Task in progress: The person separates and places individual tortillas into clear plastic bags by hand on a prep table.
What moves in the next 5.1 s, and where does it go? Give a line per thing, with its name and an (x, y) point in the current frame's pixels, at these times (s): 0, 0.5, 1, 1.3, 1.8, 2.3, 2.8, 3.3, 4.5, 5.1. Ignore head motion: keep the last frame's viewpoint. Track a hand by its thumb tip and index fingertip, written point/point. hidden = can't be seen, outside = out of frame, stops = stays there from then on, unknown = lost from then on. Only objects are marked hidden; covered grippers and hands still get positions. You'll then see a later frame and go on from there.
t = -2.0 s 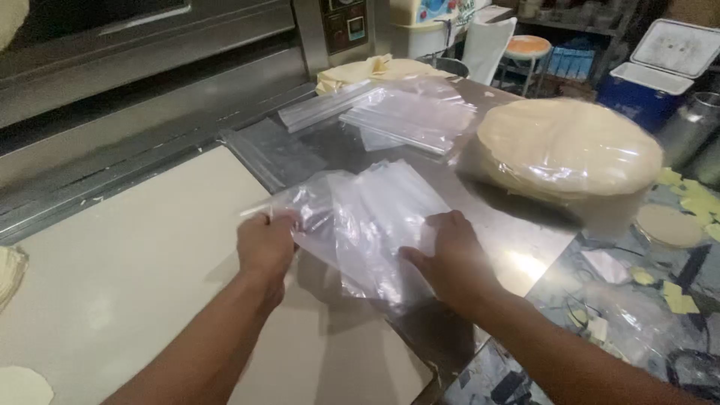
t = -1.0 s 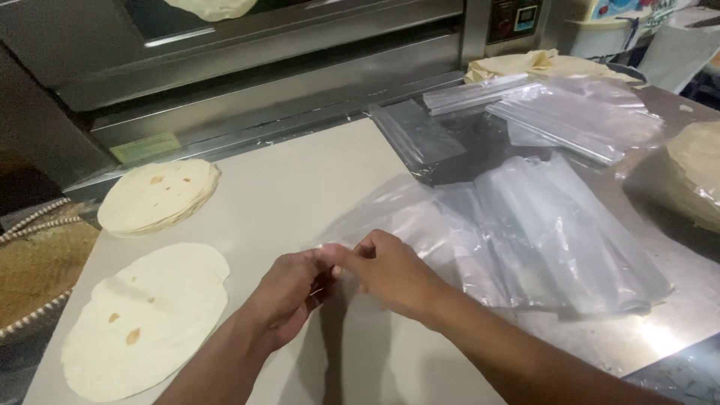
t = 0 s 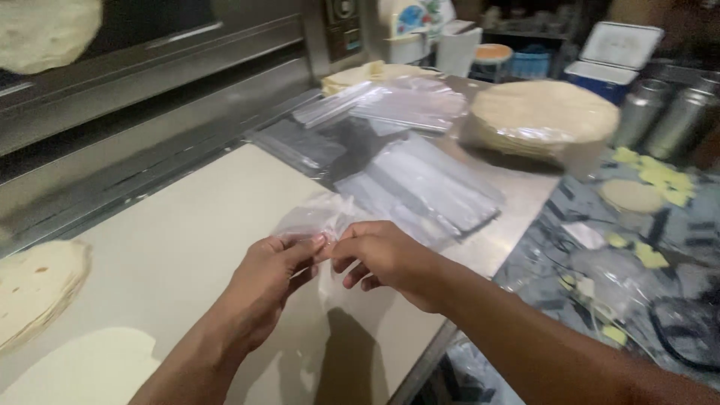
clear plastic sheet: (321, 225) (352, 234) (282, 237) (203, 295) (182, 327) (193, 361) (185, 347) (227, 371) (226, 368) (223, 380)
clear plastic sheet: hidden hidden (381, 190) (400, 142) (324, 199) stops
left hand: (318, 237)/(331, 246) (370, 222)/(375, 240) (198, 267)/(216, 273) (84, 347)/(102, 349) outside outside (125, 392)/(158, 386) outside/(143, 396) outside outside
right hand: (335, 250)/(340, 260) (376, 233)/(378, 255) (445, 182)/(433, 186) (462, 126)/(445, 133) (263, 278)/(302, 311) (147, 368)/(210, 354) (190, 322)/(179, 342) (270, 315)/(267, 322) (234, 400)/outside (285, 348)/(285, 369)

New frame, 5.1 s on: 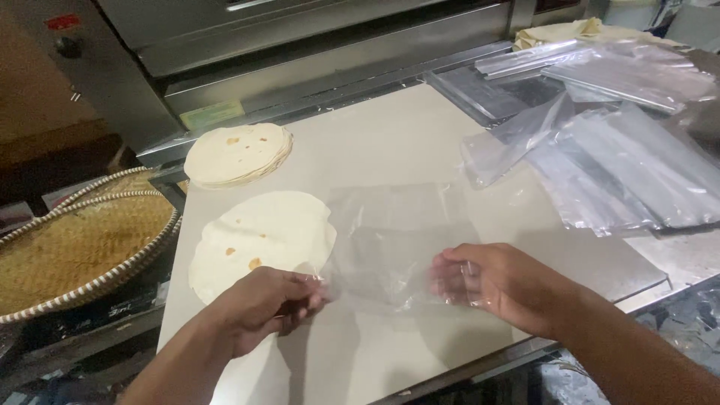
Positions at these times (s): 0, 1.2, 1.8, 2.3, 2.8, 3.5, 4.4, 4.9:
clear plastic sheet: (396, 247) (410, 239) (409, 240) (400, 240) (401, 234) (390, 242) (396, 251) (395, 234)
left hand: (308, 283)/(323, 296) (358, 264)/(360, 273) (348, 248)/(352, 267) (335, 240)/(353, 261) (329, 247)/(346, 271) (298, 285)/(310, 296) (324, 235)/(330, 258) (289, 221)/(316, 234)
right hand: (451, 244)/(437, 266) (350, 260)/(368, 258) (340, 256)/(361, 259) (356, 242)/(371, 251) (358, 250)/(351, 265) (317, 279)/(318, 291) (341, 247)/(340, 263) (338, 258)/(330, 266)

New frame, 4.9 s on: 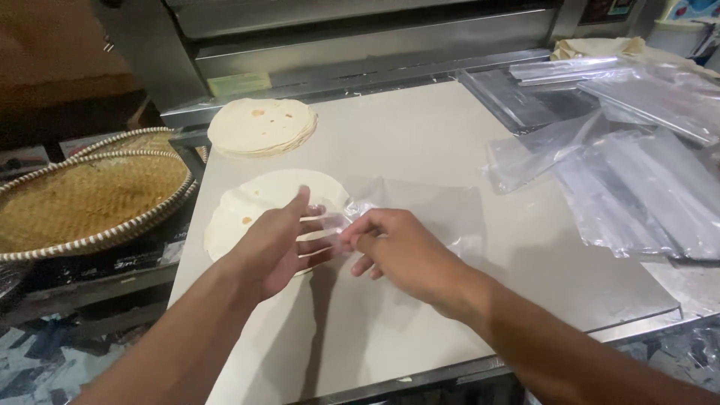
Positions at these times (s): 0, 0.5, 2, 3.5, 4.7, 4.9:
clear plastic sheet: (414, 223) (407, 226) (499, 241) (382, 247) (89, 246) (83, 226)
clear plastic sheet: hidden hidden hidden outside (165, 168) (365, 82)
left hand: (310, 196)/(333, 213) (317, 214)/(320, 235) (497, 276)/(501, 292) (229, 272)/(245, 268) outside outside
right hand: (356, 238)/(346, 245) (346, 256)/(339, 255) (492, 289)/(483, 295) (566, 256)/(536, 244) (329, 121)/(314, 128) (426, 83)/(417, 83)

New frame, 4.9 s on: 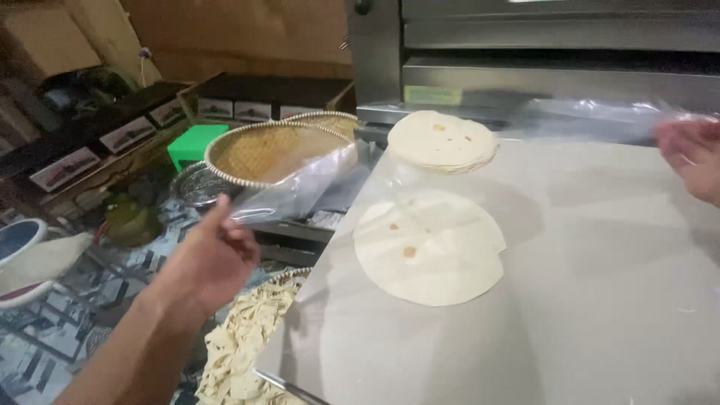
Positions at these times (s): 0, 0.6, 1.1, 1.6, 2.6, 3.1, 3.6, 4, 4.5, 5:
single round tortilla: (429, 246) (429, 246) (422, 229) (575, 148) (694, 237) stops
clear plastic sheet: (304, 189) (358, 206) (364, 221) (387, 254) (479, 227) (475, 282) (475, 299) (461, 306) (457, 308) (461, 303)
clear plastic sheet: (591, 121) (663, 203) (610, 245) stops
left hand: (215, 202)/(223, 219) (317, 227)/(329, 227) (310, 245)/(313, 238) (364, 247)/(378, 235) (424, 241)/(442, 245) (416, 273)/(422, 274) (428, 275)/(441, 292) (405, 297)/(417, 316) (397, 342)/(358, 321) (370, 369)/(352, 347)
right hand: (677, 136)/(663, 133) (650, 237)/(677, 248) (445, 231)/(499, 218) (611, 110)/(620, 99) (553, 234)/(538, 236) (601, 259)/(571, 318) (548, 324)/(531, 326) (565, 323)/(559, 357) outside outside

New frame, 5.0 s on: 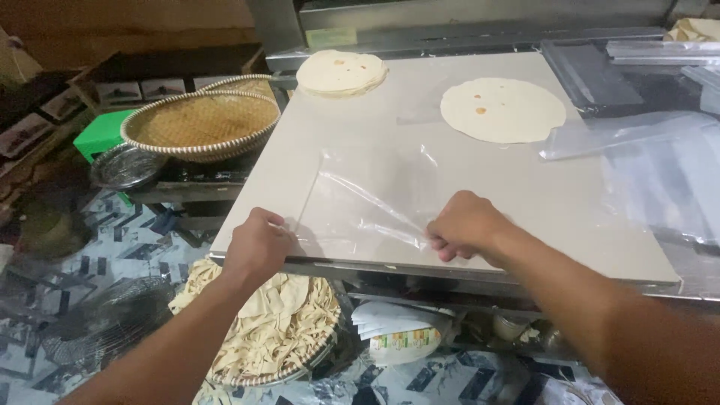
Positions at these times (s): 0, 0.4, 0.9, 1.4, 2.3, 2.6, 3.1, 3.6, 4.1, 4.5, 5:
single round tortilla: (503, 109) (503, 109) (503, 109) (503, 109) (503, 109) (503, 109) (504, 113) (569, 48) (481, 32) (437, 177) (393, 199)
clear plastic sheet: (369, 202) (364, 201) (356, 205) (357, 202) (376, 226) stops
left hand: (289, 232)/(275, 225) (282, 235)/(277, 240) (282, 224)/(288, 246) (274, 231)/(278, 245) (335, 174)/(330, 181) (411, 141)/(406, 144) (437, 148)/(429, 134) (439, 140)/(429, 123) (424, 74)/(451, 116) (378, 158)/(380, 175) (339, 213)/(335, 214)
right hand: (432, 232)/(439, 244) (436, 238)/(446, 247) (410, 234)/(450, 262) (430, 243)/(441, 255) (483, 228)/(501, 247) (517, 160)/(528, 166) (493, 142)/(499, 135) (627, 31)/(620, 46) outside/(536, 2) (505, 137)/(492, 153) (449, 202)/(451, 211)

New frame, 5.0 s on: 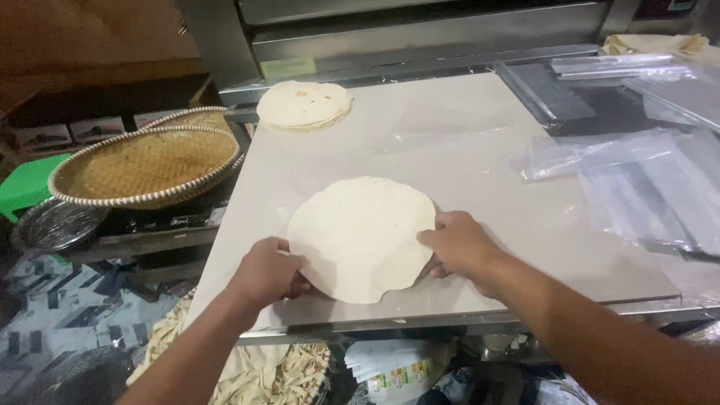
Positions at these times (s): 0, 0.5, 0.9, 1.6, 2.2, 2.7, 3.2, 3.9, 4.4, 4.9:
single round tortilla: (361, 239) (349, 251) (356, 254) stops
clear plastic sheet: (439, 129) (439, 129) (439, 129) (436, 142) (327, 129) (324, 185) (335, 224) (359, 195) (354, 230) (354, 236)
left hand: (304, 261)/(301, 261) (286, 272)/(273, 271) (288, 251)/(264, 243) (354, 194)/(349, 186) (313, 156)/(313, 183) (266, 167)/(278, 180) (302, 177)/(321, 187) (269, 159)/(279, 164) (276, 211)/(290, 215) (279, 248)/(285, 259)
right hand: (420, 238)/(422, 245) (407, 259)/(424, 255) (424, 237)/(450, 242) (442, 174)/(443, 155) (343, 126)/(342, 144) (352, 142)/(341, 166) (319, 207)/(338, 209) (428, 175)/(413, 175) (412, 200)/(405, 208) (414, 236)/(415, 248)

